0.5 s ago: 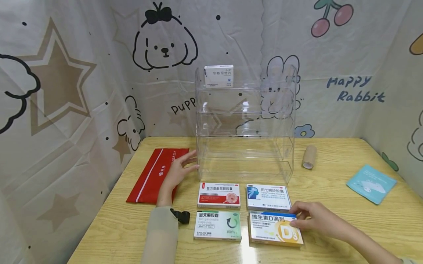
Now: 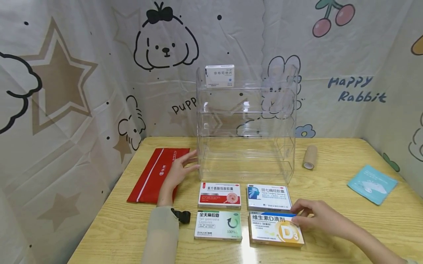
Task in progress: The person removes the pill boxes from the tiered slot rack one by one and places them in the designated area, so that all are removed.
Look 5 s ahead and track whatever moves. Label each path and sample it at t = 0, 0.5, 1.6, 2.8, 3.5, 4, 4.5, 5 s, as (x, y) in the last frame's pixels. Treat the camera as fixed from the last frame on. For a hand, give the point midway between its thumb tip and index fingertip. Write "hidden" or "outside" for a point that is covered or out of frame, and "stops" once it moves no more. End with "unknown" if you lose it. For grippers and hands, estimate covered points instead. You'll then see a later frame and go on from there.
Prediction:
small white pill box: (220, 76) (220, 76) (220, 76) (219, 77) (223, 70) (232, 64) (244, 75) (261, 98)
right hand: (288, 214) (281, 177) (239, 81) (229, 73) (234, 69) (244, 65) (256, 75) (273, 96)

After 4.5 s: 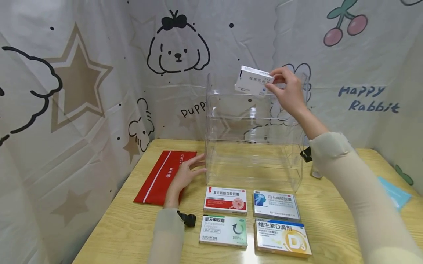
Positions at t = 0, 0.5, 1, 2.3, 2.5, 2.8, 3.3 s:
small white pill box: (254, 81) (270, 104) (286, 139) (324, 206) (328, 211) (329, 212) (326, 209)
right hand: (266, 82) (283, 103) (299, 137) (333, 197) (337, 201) (336, 202) (329, 199)

